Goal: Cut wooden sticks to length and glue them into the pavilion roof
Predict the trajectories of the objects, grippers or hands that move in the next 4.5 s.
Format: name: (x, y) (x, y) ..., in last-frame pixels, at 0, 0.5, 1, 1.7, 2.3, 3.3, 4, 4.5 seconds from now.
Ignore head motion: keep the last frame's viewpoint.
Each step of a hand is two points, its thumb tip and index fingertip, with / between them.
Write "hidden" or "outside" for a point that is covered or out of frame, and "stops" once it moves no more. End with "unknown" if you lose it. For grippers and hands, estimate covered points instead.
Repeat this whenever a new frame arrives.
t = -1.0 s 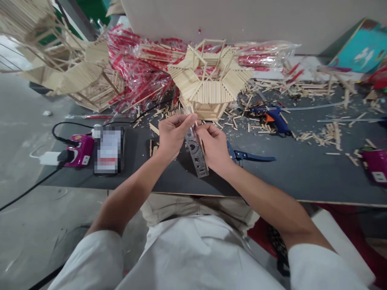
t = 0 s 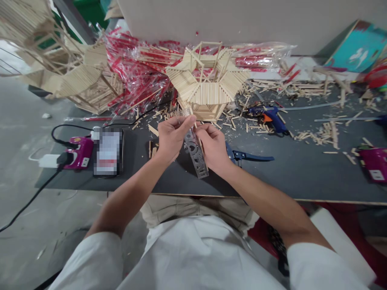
clear plastic ruler: (195, 149) (195, 149) (197, 149) (199, 160) stops
blue ratchet cutter: (239, 156) (239, 156) (239, 156) (239, 156) (239, 156) (235, 166) (234, 154) (224, 151)
long wooden stick: (198, 139) (199, 139) (200, 139) (207, 134) (219, 135) (229, 126) (232, 122) (229, 115)
left hand: (196, 115)/(194, 123) (196, 115)/(194, 122) (196, 116)/(195, 122) (189, 118)/(180, 105) (201, 138)/(202, 135) (200, 134)/(200, 131) (201, 133)/(200, 132) (195, 131)/(198, 131)
right hand: (194, 129)/(198, 136) (194, 129)/(199, 136) (195, 128)/(201, 136) (202, 128)/(204, 131) (212, 138)/(212, 140) (234, 174)/(249, 143) (238, 163)/(238, 155) (221, 156)/(220, 163)

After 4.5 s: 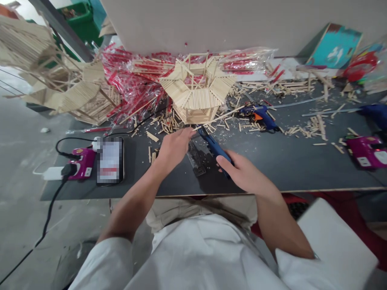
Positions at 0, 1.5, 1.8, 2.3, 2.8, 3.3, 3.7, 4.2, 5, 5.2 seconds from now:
blue ratchet cutter: (217, 151) (210, 150) (210, 149) (209, 148) (208, 150) (213, 153) (217, 154) (220, 159) (215, 163) (215, 163)
long wooden stick: (220, 118) (224, 123) (224, 122) (226, 121) (227, 122) (225, 124) (226, 125) hidden hidden hidden
short wooden stick piece: hidden hidden hidden hidden hidden hidden hidden hidden (203, 56) (197, 45)
left hand: (190, 134)/(193, 134) (196, 137)/(195, 138) (196, 137)/(194, 138) (197, 137)/(194, 138) (195, 139)/(192, 141) (196, 145)/(192, 149) (200, 148)/(196, 151) (200, 141)/(199, 138) (204, 60)/(196, 71) (193, 49)/(198, 56)
right hand: (216, 156)/(216, 163) (206, 160)/(207, 158) (208, 159)/(208, 159) (208, 155)/(211, 167) (209, 159)/(212, 168) (214, 161)/(221, 169) (220, 162)/(229, 169) (221, 166)/(234, 160) (282, 189)/(260, 197) unknown

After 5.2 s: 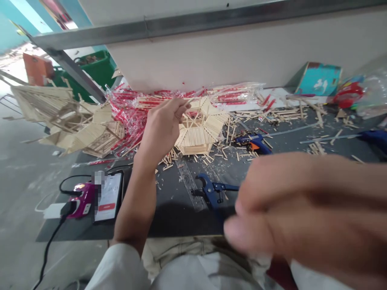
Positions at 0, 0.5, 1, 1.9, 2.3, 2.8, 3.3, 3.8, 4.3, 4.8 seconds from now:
short wooden stick piece: (187, 102) (197, 111) (193, 115) (193, 116) (193, 117) (196, 117) (196, 116) (197, 116) (197, 116) (196, 134)
left hand: (183, 106)/(189, 109) (195, 115)/(193, 116) (191, 121)/(193, 115) (191, 121)/(190, 116) (191, 121)/(190, 118) (190, 119)/(190, 120) (189, 119)/(190, 120) (190, 119)/(190, 120) (191, 117)/(190, 118) (190, 132)/(194, 134)
right hand: (252, 231)/(224, 229) (203, 112)/(198, 114) (198, 118)/(196, 118) (199, 118)/(197, 119) (196, 118)/(198, 119) (198, 121)/(200, 116) (201, 119)/(202, 116) (202, 121)/(208, 120) (202, 123)/(207, 122) (198, 142)/(211, 138)

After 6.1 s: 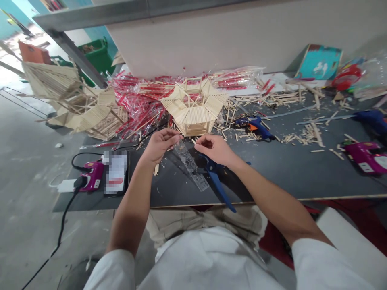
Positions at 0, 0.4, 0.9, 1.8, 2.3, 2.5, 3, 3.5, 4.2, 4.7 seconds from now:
clear plastic ruler: (192, 165) (173, 156) (209, 121) (224, 107) (218, 101) stops
short wooden stick piece: (195, 143) (194, 145) (222, 125) (252, 103) (248, 99) stops
left hand: (181, 137)/(178, 135) (156, 123)/(155, 124) (172, 126)/(165, 129) (184, 137)/(184, 136) (185, 140)/(187, 139) (185, 141)/(188, 140) (186, 142)/(188, 140) (188, 142)/(190, 142) stops
right hand: (194, 147)/(197, 147) (193, 149)/(196, 149) (220, 131)/(222, 130) (247, 106)/(251, 106) (244, 104)/(247, 102) (243, 103)/(247, 102) stops

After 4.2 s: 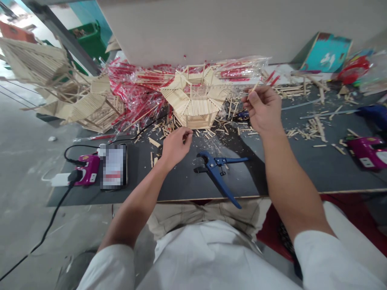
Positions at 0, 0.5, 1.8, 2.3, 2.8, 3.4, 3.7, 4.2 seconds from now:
clear plastic ruler: (223, 89) (224, 90) (224, 89) (224, 90) (225, 89) (212, 107) (211, 117) (208, 141)
short wooden stick piece: (253, 89) (254, 89) (253, 89) (253, 90) (254, 89) (251, 96) (245, 102) (200, 135)
left hand: (189, 135)/(191, 135) (190, 136)/(192, 136) (190, 136)/(192, 136) (190, 137)/(192, 136) (191, 137)/(193, 136) (195, 133)/(190, 126) (180, 122)/(183, 128) (203, 135)/(201, 139)
right hand: (249, 93)/(253, 95) (248, 91)/(253, 96) (249, 94)/(253, 95) (249, 94)/(252, 95) (249, 94)/(252, 94) (245, 103)/(248, 103) (243, 110)/(246, 108) (201, 137)/(200, 138)

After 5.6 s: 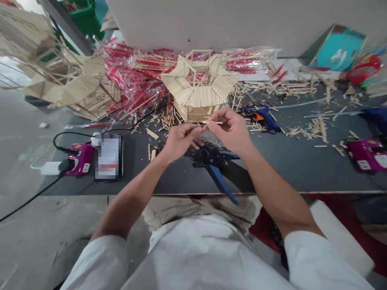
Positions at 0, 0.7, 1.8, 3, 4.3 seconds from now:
short wooden stick piece: (211, 122) (200, 123) (197, 124) (196, 123) (200, 126)
right hand: (207, 122)/(211, 123) (201, 126)/(199, 124) (200, 128)/(199, 127) (199, 128)/(198, 128) (203, 129)/(199, 127)

